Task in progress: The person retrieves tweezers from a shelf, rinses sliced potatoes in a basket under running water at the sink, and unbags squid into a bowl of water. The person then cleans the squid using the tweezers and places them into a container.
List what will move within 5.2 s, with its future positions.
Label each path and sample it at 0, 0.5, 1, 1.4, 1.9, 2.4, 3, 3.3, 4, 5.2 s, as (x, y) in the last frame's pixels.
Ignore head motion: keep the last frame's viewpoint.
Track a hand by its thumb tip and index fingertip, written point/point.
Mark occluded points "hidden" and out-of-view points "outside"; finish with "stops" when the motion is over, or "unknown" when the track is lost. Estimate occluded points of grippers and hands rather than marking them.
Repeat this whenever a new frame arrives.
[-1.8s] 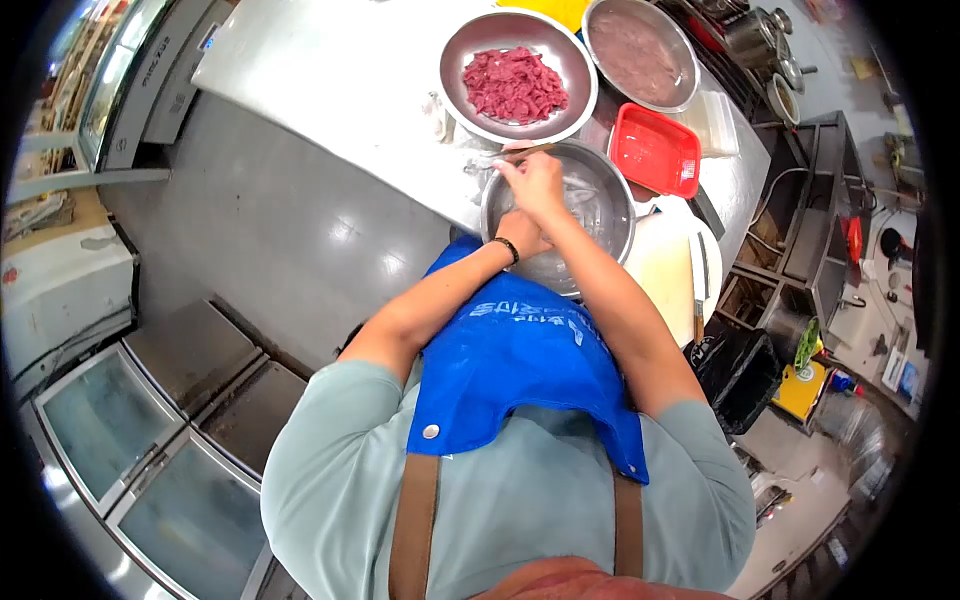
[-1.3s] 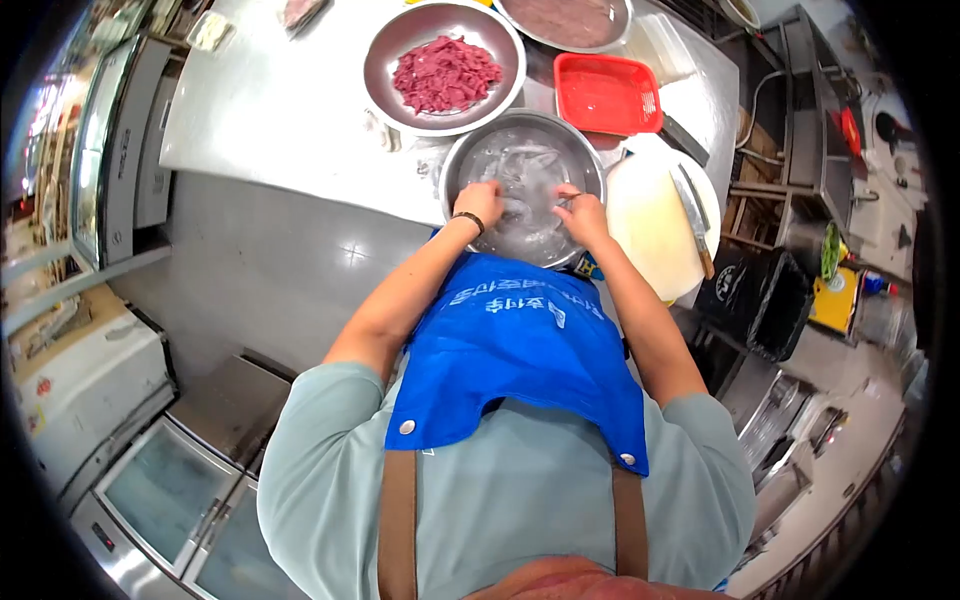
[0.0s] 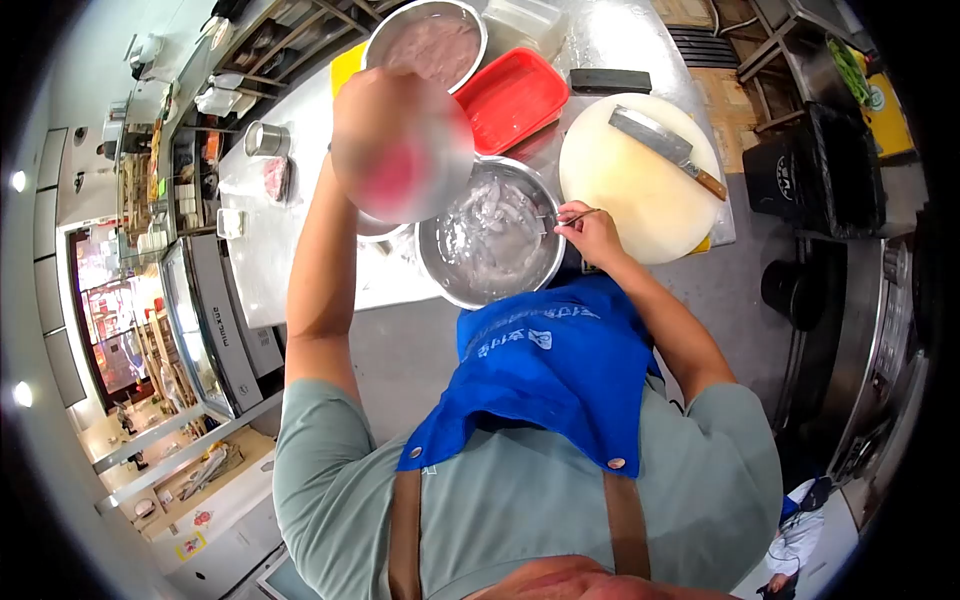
metal tweezers: (569, 220) (562, 224) (549, 222) (554, 213) (565, 205) (565, 195) (555, 197) (552, 210) (551, 211) (524, 247)
small squid tentacle piece: hidden hidden hidden hidden (514, 216) (514, 170) (514, 115) stops
small pale squid: hidden hidden hidden hidden hidden hidden hidden hidden (522, 232) (504, 258)
left hand: (415, 105)/(413, 92) (493, 130)/(489, 127) (469, 205)/(465, 203) (503, 220)/(505, 211) (504, 229)/(504, 219) (502, 123)/(490, 117) (491, 115)/(495, 110) (473, 175)/(471, 170) (506, 235)/(504, 226) (519, 251)/(502, 254)
right hand: (558, 230)/(561, 214) (553, 231)/(557, 217) (545, 234)/(551, 227) (545, 232)/(552, 228) (555, 227)/(557, 210) (555, 219)/(556, 204) (548, 218)/(546, 203) (551, 221)/(545, 204) (549, 224)/(551, 207) (517, 259)/(521, 249)

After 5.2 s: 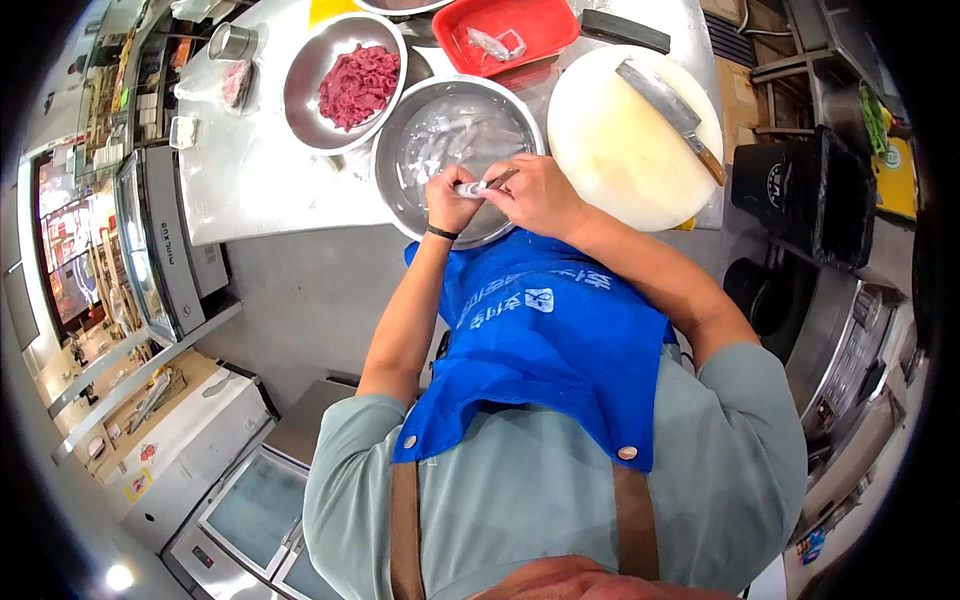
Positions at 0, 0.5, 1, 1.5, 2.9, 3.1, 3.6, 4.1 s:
metal tweezers: (497, 181) (499, 177) (527, 160) (527, 148) (501, 142) (519, 159) stops
small pale squid: (470, 190) (473, 187) (472, 189) (464, 187) (460, 177) (451, 175) (421, 38) (481, 29)
left hand: (487, 186)/(468, 186) (495, 183)/(476, 181) (493, 187)/(471, 187) (483, 191)/(465, 190) (457, 186)/(450, 178) (448, 177)/(443, 168) (406, 29)/(394, 18) (475, 19)/(469, 17)
right hand: (486, 194)/(492, 184) (485, 193)/(492, 185) (492, 179)/(494, 178) (491, 167)/(491, 163) (496, 156)/(493, 138) (516, 173)/(514, 157) stops

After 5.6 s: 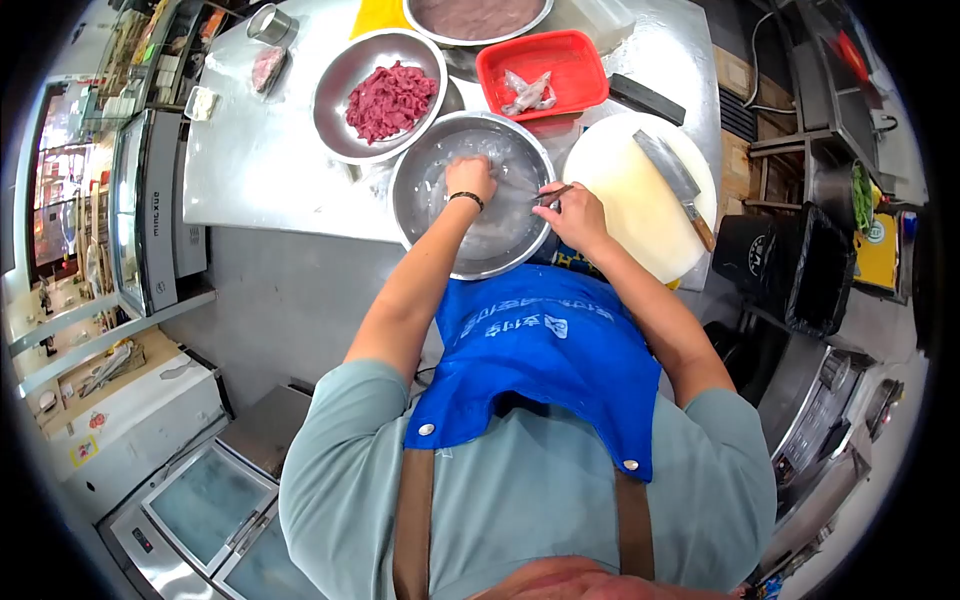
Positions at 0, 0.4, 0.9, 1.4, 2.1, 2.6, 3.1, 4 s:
metal tweezers: (549, 195) (553, 196) (539, 197) (527, 195) (504, 212) (504, 219) (537, 203) (516, 185)
small pale squid: hidden (462, 194) (479, 202) (478, 204) (461, 224) (463, 221) (471, 218) (470, 207)
left hand: (488, 178)/(483, 169) (459, 202)/(449, 192) (466, 207)/(463, 194) (472, 215)/(464, 205) (481, 221)/(461, 223) (486, 215)/(470, 216) (495, 214)/(475, 216) (485, 211)/(468, 215)
right hand: (538, 211)/(545, 201) (539, 212)/(546, 205) (526, 214)/(534, 205) (517, 211)/(526, 205) (493, 230)/(497, 220) (488, 232)/(493, 221) (503, 216)/(504, 212) (471, 200)/(474, 193)

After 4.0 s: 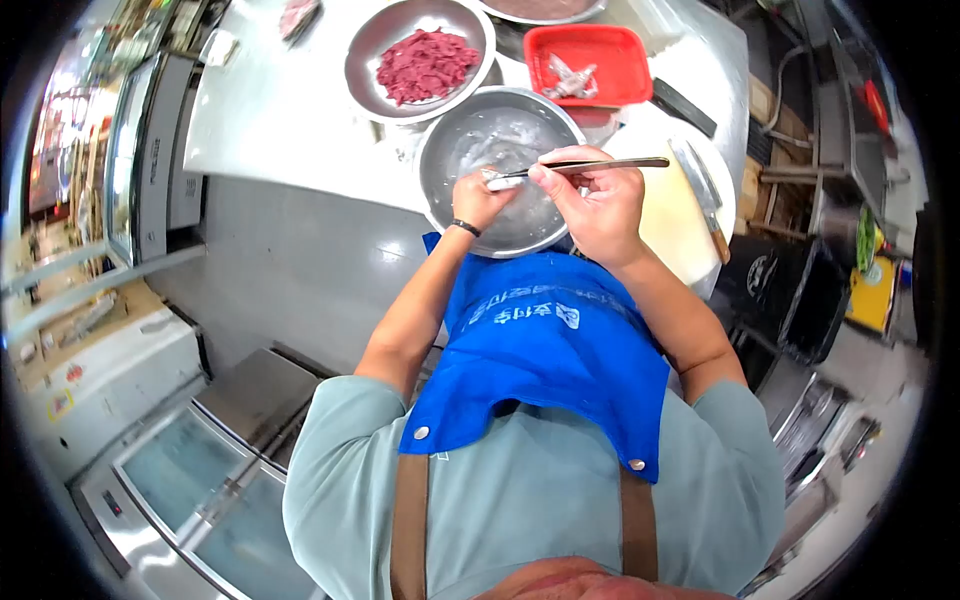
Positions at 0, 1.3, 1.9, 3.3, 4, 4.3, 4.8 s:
metal tweezers: (585, 165) (574, 198) (586, 205) (586, 193) stops
small pale squid: (502, 183) (542, 97) (553, 81) stops
left hand: (517, 190)/(500, 191) (539, 73)/(537, 60) (555, 68)/(559, 68) (559, 54)/(544, 52) (556, 76)/(550, 64) (576, 47)/(555, 54) (567, 63)/(555, 56)
right hand: (536, 172)/(539, 165) (564, 207)/(568, 191) (572, 215)/(578, 198) (574, 203)/(580, 186) stops

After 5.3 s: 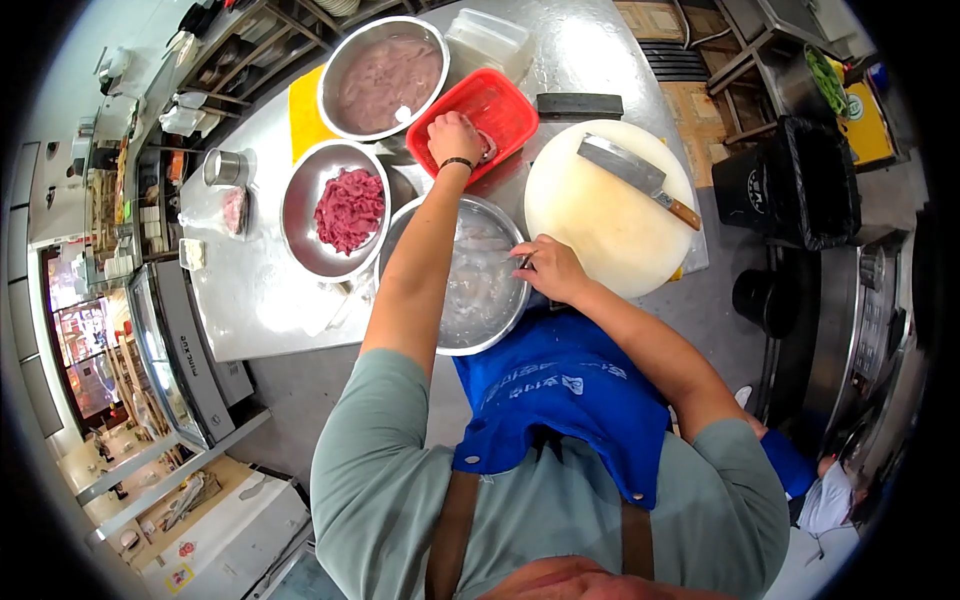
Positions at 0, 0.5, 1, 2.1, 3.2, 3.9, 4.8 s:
metal tweezers: (525, 259) (514, 257) (516, 256) hidden (501, 265) (488, 282) (480, 298)
small pale squid: hidden hidden hidden hidden (474, 279) (461, 296) (461, 309)
left hand: (475, 126)/(461, 113) (449, 235)/(446, 232) (497, 258)/(495, 248) (430, 253)/(423, 243) (472, 290)/(461, 281) (473, 304)/(466, 300) (476, 314)/(475, 302)
right hand: (518, 274)/(515, 257) (512, 271)/(508, 252) (511, 270)/(508, 251) (491, 276)/(492, 259) (497, 280)/(501, 268) (479, 301)/(481, 291) (472, 320)/(473, 308)

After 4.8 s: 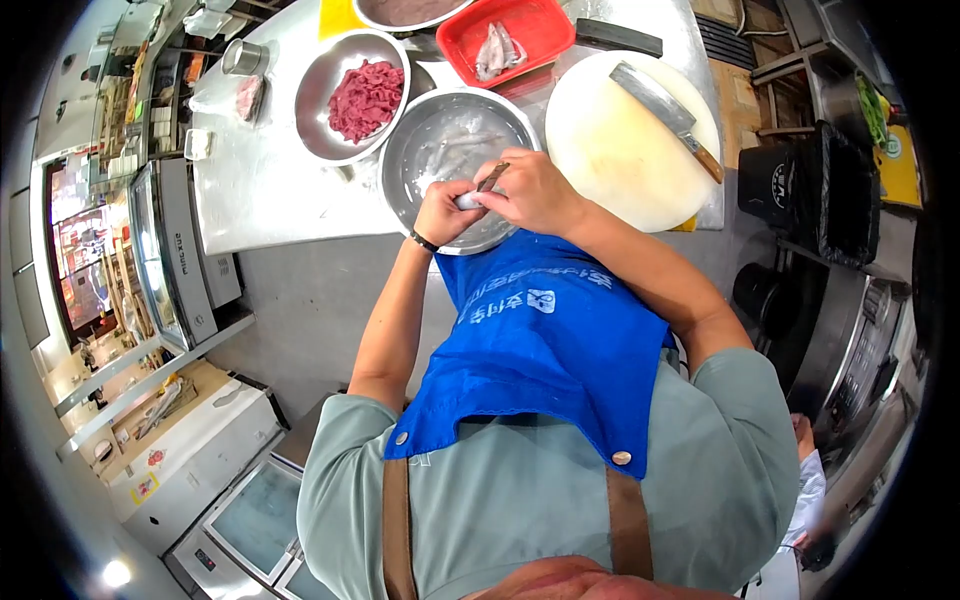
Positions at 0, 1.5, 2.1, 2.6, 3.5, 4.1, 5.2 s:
metal tweezers: (492, 177) (345, 152) (339, 176) (506, 77) (600, 148) (590, 151) (551, 151)
small pale squid: (468, 201) (483, 189) (477, 189) (467, 184) (509, 1) (516, 46) (516, 46)
left hand: (483, 208)/(484, 195) (488, 202)/(480, 192) (483, 206)/(474, 196) (456, 197)/(457, 191) outside (478, 60)/(483, 50) (459, 154)/(454, 157)
right hand: (479, 200)/(482, 187) (338, 176)/(342, 167) (345, 183)/(338, 175) (481, 114)/(461, 82) (580, 161)/(585, 147) (566, 167)/(571, 150) (541, 168)/(546, 155)

